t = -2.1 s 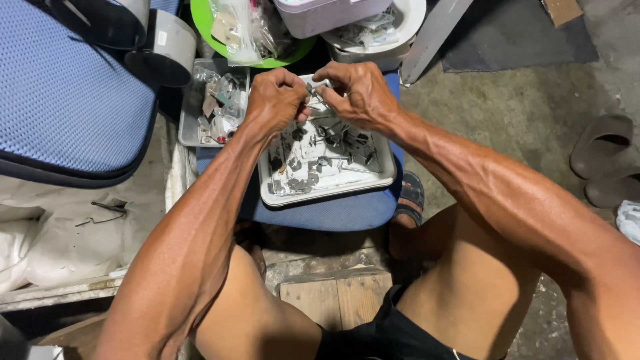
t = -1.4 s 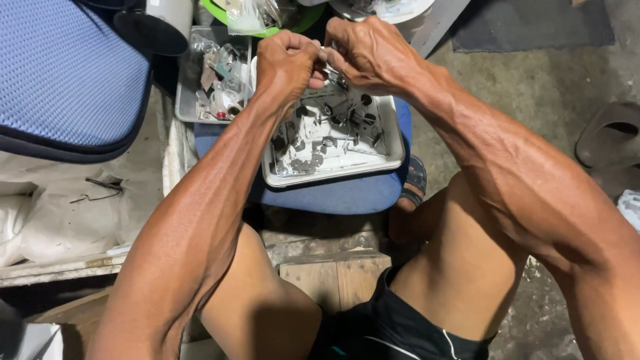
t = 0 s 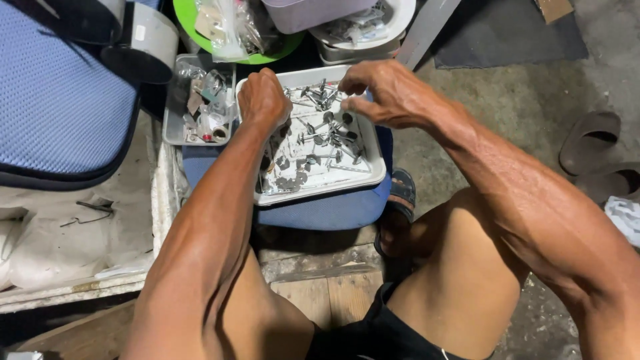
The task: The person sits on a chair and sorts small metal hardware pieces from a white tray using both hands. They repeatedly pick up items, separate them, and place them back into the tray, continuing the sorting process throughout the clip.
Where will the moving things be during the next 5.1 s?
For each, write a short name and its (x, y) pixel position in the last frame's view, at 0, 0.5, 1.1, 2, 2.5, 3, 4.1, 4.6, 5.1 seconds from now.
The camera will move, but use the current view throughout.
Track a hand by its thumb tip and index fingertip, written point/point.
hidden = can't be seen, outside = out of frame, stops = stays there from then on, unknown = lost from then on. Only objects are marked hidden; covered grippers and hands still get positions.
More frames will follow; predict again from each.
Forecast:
silver roofing nail: hidden (318, 102) (320, 105) (338, 98) (327, 106) hidden (304, 95) (322, 101) hidden
left hand: (264, 102)/(276, 100) (309, 107)/(309, 111) (281, 167)/(275, 161) (258, 84)/(268, 95) (281, 106)/(278, 109) (284, 100)/(278, 107) (294, 98)/(301, 93) (287, 121)/(290, 120) (282, 115)/(286, 121)
right hand: (342, 102)/(343, 94) (314, 107)/(310, 102) (320, 106)/(320, 103) (341, 95)/(340, 95) (331, 106)/(328, 106) (347, 36)/(333, 33) (308, 107)/(302, 82) (324, 101)/(323, 94) (327, 125)/(317, 122)

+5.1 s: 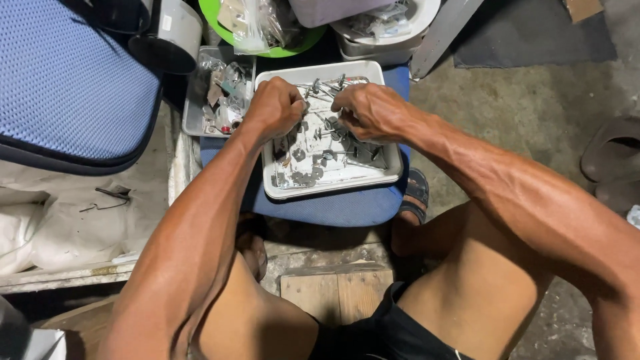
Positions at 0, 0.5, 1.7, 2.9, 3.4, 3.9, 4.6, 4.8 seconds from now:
left hand: (300, 109)/(303, 115) (299, 105)/(305, 106) (297, 132)/(303, 126) (285, 126)/(292, 122) (277, 128)/(286, 120) (281, 114)/(284, 119) (294, 120)/(300, 123) (292, 131)/(295, 133)
right hand: (345, 121)/(335, 117) (344, 119)/(332, 120) (366, 93)/(366, 96) (330, 102)/(305, 87) (349, 100)/(345, 105) (339, 122)/(327, 117) (347, 105)/(340, 94) (335, 142)/(329, 140)

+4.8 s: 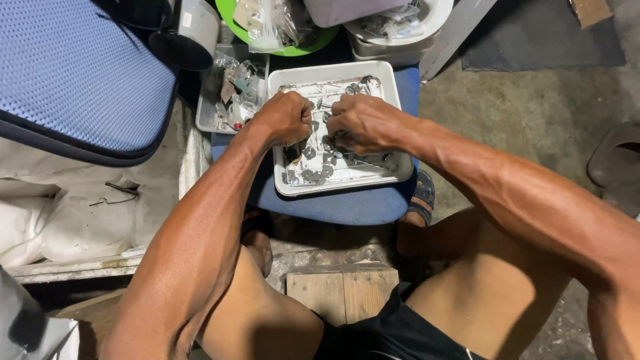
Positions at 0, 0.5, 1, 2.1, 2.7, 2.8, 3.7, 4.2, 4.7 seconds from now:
left hand: (302, 130)/(306, 133) (328, 154)/(320, 148) (323, 144)/(331, 149) (319, 136)/(319, 134) (339, 148)/(335, 148) (329, 142)/(325, 144) (316, 146)/(311, 144) (325, 174)/(309, 160) (322, 169)/(324, 163)
right hand: (345, 142)/(339, 140) (381, 96)/(383, 95) (381, 100)/(368, 89) (386, 150)/(384, 142) (378, 122)/(376, 122) (384, 130)/(378, 132) (392, 125)/(392, 124) (393, 125)/(385, 112) (375, 88)/(382, 81)

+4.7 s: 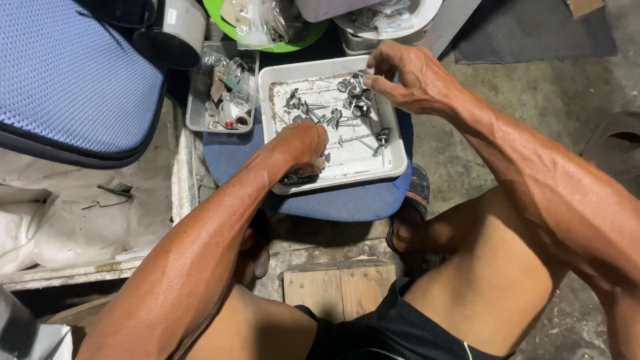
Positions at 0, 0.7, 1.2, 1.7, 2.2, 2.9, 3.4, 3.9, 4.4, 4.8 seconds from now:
silver roofing nail: hidden (377, 127) (370, 96) (356, 100) (344, 105) hidden hidden hidden hidden hidden
silver roofing nail: hidden hidden hidden hidden hidden hidden (388, 119) (370, 100) (345, 110) (343, 93)
left hand: (316, 165)/(317, 159) (347, 135)/(339, 139) (355, 113)/(353, 118) (340, 105)/(344, 115) (338, 109)/(333, 108) (314, 130)/(318, 122) (355, 119)/(355, 107) (337, 108)/(331, 121) (331, 114)/(323, 122) (337, 92)/(336, 98)
right hand: (366, 81)/(372, 74) (387, 123)/(390, 122) (383, 89)/(384, 85) (361, 96)/(363, 96) (351, 97)/(360, 100) (391, 136)/(387, 129) (391, 114)/(382, 123) (379, 99)/(373, 97) (351, 108)/(352, 107) (350, 90)/(349, 90)

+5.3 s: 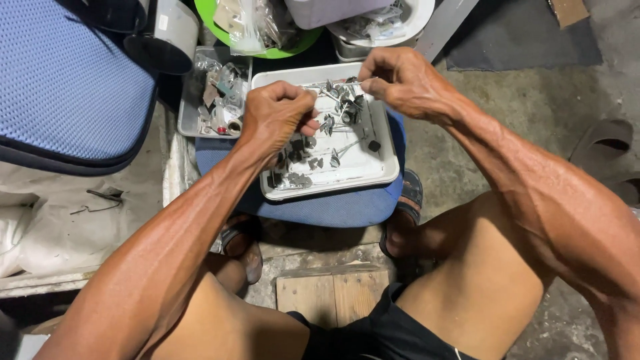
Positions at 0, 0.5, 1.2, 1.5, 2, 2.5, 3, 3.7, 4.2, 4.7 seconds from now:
silver roofing nail: hidden hidden hidden hidden hidden (344, 130) (343, 108) (331, 98) (332, 107) (342, 99)
left hand: (314, 96)/(310, 101) (314, 110)/(317, 103) (323, 121)/(322, 106) (337, 117)/(336, 113) (339, 160)/(327, 150) (340, 137)/(329, 136) (336, 106)/(331, 108) (325, 97)/(322, 93) (330, 112)/(321, 113) (315, 112)/(307, 113)
right hand: (365, 87)/(366, 90) (356, 132)/(347, 127) (358, 122)/(356, 120) (351, 107)/(355, 112) (362, 112)/(358, 111) (354, 128)/(356, 130) (352, 103)/(355, 109) (335, 98)/(332, 88) (334, 111)/(328, 104) (351, 92)/(348, 93)

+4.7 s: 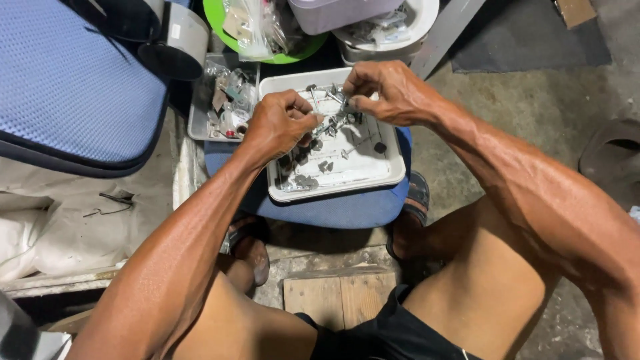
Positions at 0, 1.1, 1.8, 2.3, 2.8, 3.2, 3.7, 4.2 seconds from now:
left hand: (320, 115)/(312, 116) (324, 103)/(325, 112) (302, 107)/(294, 115) (303, 102)/(298, 112) (321, 103)/(317, 90) (357, 142)/(358, 126) (311, 133)/(312, 117) (338, 87)/(335, 83)
right hand: (355, 95)/(353, 96) (352, 88)/(355, 100) (353, 100)/(343, 88) (343, 102)/(342, 95) (345, 87)/(346, 95) (378, 64)/(361, 66) (372, 87)/(370, 99) (346, 82)/(352, 89)

